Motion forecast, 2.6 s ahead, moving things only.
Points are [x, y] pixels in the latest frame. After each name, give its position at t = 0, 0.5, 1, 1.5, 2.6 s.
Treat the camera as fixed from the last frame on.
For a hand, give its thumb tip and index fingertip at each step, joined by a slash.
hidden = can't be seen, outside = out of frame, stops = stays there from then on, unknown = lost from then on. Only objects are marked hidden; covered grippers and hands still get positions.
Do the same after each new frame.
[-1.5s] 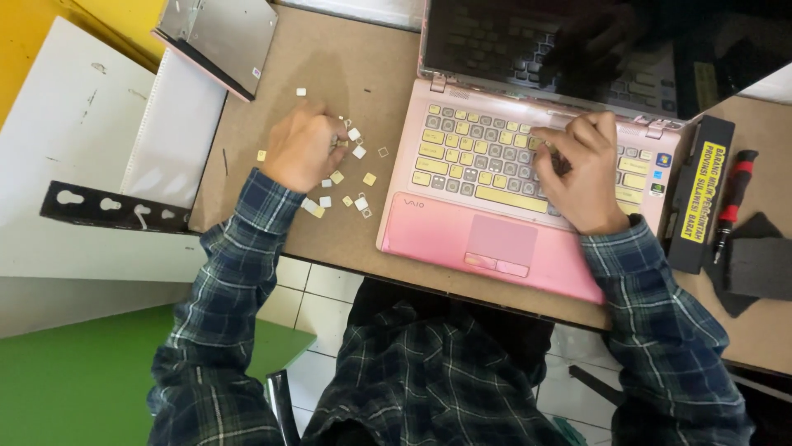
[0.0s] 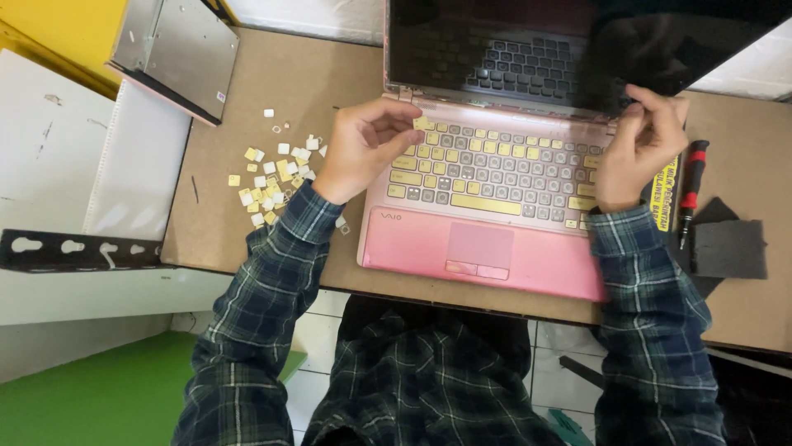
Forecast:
small yellow keycap: [422, 123] [413, 117] [412, 120] [455, 168] hidden
left hand: [421, 136]/[420, 116] [405, 121]/[413, 113] [411, 129]/[416, 112] [453, 175]/[460, 158] [561, 171]/[566, 159]
right hand: [640, 107]/[626, 89] [658, 112]/[641, 93] [638, 115]/[623, 98] [482, 187]/[478, 174] [615, 166]/[611, 162]

